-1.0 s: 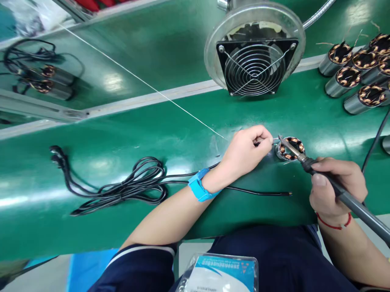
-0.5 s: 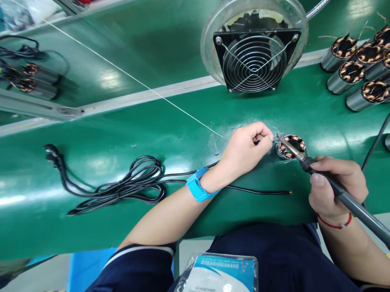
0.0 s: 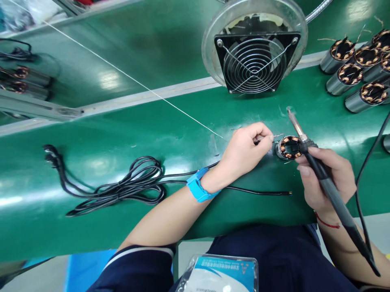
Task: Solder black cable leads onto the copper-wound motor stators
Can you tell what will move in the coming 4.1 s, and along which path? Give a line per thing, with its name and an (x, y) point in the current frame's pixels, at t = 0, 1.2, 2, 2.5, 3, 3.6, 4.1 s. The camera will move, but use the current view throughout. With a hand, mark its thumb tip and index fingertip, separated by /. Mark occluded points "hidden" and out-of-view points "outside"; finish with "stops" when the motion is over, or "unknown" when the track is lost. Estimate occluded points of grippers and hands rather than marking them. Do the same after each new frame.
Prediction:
soldering iron: (326, 182) (314, 158) (345, 207) (338, 205) (339, 202) (316, 173) (312, 169)
black power cable: (137, 179) (116, 191) (137, 187) (138, 186) (138, 186) (135, 187) (129, 190)
thin silver solder wire: (149, 90) (136, 62) (157, 95) (152, 98) (151, 98) (146, 97) (153, 87)
left hand: (267, 139)/(269, 145) (273, 147)/(275, 153) (268, 154)/(269, 160) (267, 153)/(268, 160) (268, 153)/(268, 160) (268, 151)/(270, 156) (277, 152)/(278, 159)
right hand: (297, 170)/(310, 150) (282, 148)/(291, 120) (318, 191)/(322, 186) (314, 191)/(316, 187) (309, 183)/(316, 173) (290, 159)/(294, 133) (286, 158)/(295, 131)

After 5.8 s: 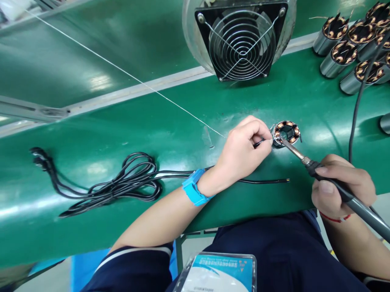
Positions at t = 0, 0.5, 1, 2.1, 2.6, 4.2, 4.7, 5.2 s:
soldering iron: (340, 190) (336, 190) (322, 171) (304, 148) (305, 152) (355, 172) outside (383, 126)
copper-wound motor stator: (285, 134) (285, 134) (285, 134) (284, 142) (282, 142) (222, 110) stops
copper-wound motor stator: (386, 123) (386, 123) (386, 123) (386, 123) (386, 123) (386, 123) (386, 123) (347, 125)
thin silver solder wire: (140, 82) (143, 83) (139, 81) (97, 90) (93, 73) (126, 79) stops
left hand: (265, 142)/(267, 145) (265, 141)/(268, 145) (267, 140)/(269, 145) (276, 143)/(269, 145) (275, 145)/(273, 154) unknown
right hand: (315, 182)/(314, 174) (309, 182)/(310, 172) (297, 165)/(315, 137) (282, 147)/(280, 123) (281, 141)/(278, 128) (330, 155)/(323, 137) outside (353, 137)/(354, 123)

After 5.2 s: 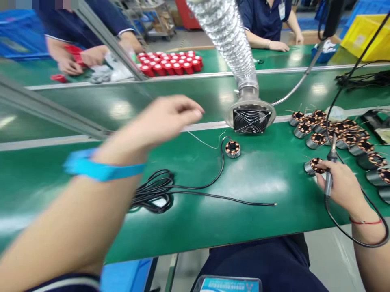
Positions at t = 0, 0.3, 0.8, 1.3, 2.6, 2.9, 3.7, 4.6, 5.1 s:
soldering iron: (330, 169) (283, 171) (280, 172) (279, 170) (286, 169) (295, 169) (292, 174) stops
copper-wound motor stator: (314, 167) (272, 166) (268, 171) (267, 171) (272, 166) stops
black power cable: (149, 198) (149, 198) (149, 198) (149, 198) (149, 198) (140, 199) (145, 195) stops
thin silver solder wire: (198, 140) (170, 119) (185, 129) (185, 130) (179, 130) (170, 134) (193, 124) (190, 124) (189, 126)
left hand: (198, 113)/(200, 112) (219, 145)/(220, 147) (256, 164)/(255, 171) (260, 165)/(258, 168) (254, 173)/(255, 187) (262, 202)/(262, 202) (255, 161)/(254, 171) (262, 174)/(259, 178) (267, 177)/(264, 181)
right hand: (316, 175)/(316, 166) (278, 177)/(271, 170) (266, 179)/(266, 161) (265, 178)/(266, 160) (274, 176)/(274, 156) (282, 171)/(284, 153) (270, 171)/(278, 155) (269, 175)/(282, 155) (270, 178)/(282, 159)

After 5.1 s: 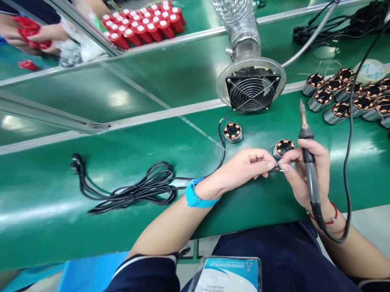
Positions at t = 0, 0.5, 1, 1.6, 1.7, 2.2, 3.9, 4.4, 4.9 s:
soldering iron: (310, 164) (317, 170) (316, 178) (313, 178) (313, 176) (309, 166) (299, 160) hidden hidden
black power cable: (136, 195) (147, 189) (156, 185) (158, 185) (158, 185) (156, 186) (147, 191) (154, 189) (161, 187)
thin silver solder wire: (165, 106) (174, 108) (178, 116) (179, 115) (179, 117) (178, 114) (178, 102) (182, 114) (186, 118)
left hand: (277, 166)/(274, 171) (262, 149)/(263, 154) (259, 149)/(262, 154) (259, 149)/(262, 153) (259, 149)/(262, 153) (260, 148)/(263, 153) (268, 154)/(270, 159) (264, 156)/(267, 162) (263, 155)/(267, 161)
right hand: (281, 168)/(299, 144) (301, 167)/(301, 149) (303, 174)/(303, 166) (301, 176)/(301, 166) (303, 175)/(303, 164) (292, 163)/(297, 139) (276, 157)/(284, 135) unknown

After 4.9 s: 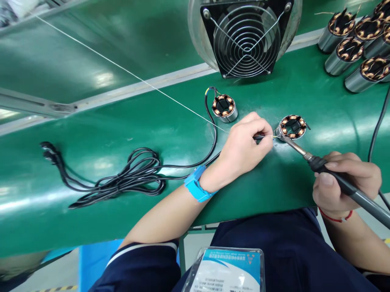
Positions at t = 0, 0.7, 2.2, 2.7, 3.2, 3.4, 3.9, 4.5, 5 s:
soldering iron: hidden (335, 179) (348, 175) (317, 153) (323, 158) (313, 157) (328, 156) (340, 193) (342, 194)
black power cable: (123, 183) (128, 183) (114, 187) (106, 191) (108, 191) (110, 191) (120, 188) (133, 186) (134, 187)
thin silver solder wire: (143, 80) (148, 82) (137, 79) (135, 73) (136, 70) (145, 58) (143, 78) (150, 88) (153, 89)
left hand: (264, 137)/(269, 144) (264, 135)/(268, 142) (268, 133)/(270, 139) (276, 136)/(278, 141) (269, 139)/(276, 147) (267, 139)/(275, 147) (268, 143)/(276, 147) (267, 145)/(274, 149) (267, 144)/(273, 148)

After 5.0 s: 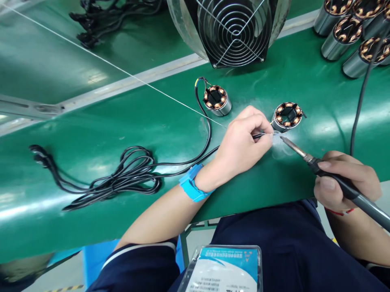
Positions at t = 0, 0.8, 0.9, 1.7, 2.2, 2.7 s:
soldering iron: (341, 183) (330, 174) (328, 167) (305, 128) (301, 135) (300, 137)
copper-wound motor stator: (286, 117) (286, 117) (286, 117) (285, 119) (285, 136) (285, 137)
black power cable: (118, 184) (118, 185) (119, 186) (103, 189) (100, 186) (98, 187)
thin silver solder wire: (131, 76) (131, 76) (128, 76) (107, 67) (92, 68) (85, 68)
left hand: (262, 135)/(269, 140) (265, 134)/(269, 140) (265, 134)/(269, 138) (267, 133)/(268, 128) (273, 132)/(265, 134) (276, 140)/(264, 143)
right hand: (314, 176)/(322, 163) (298, 163)/(310, 141) (298, 158)/(313, 134) (289, 131)/(277, 105) (277, 145)/(274, 114) (278, 145)/(273, 116)

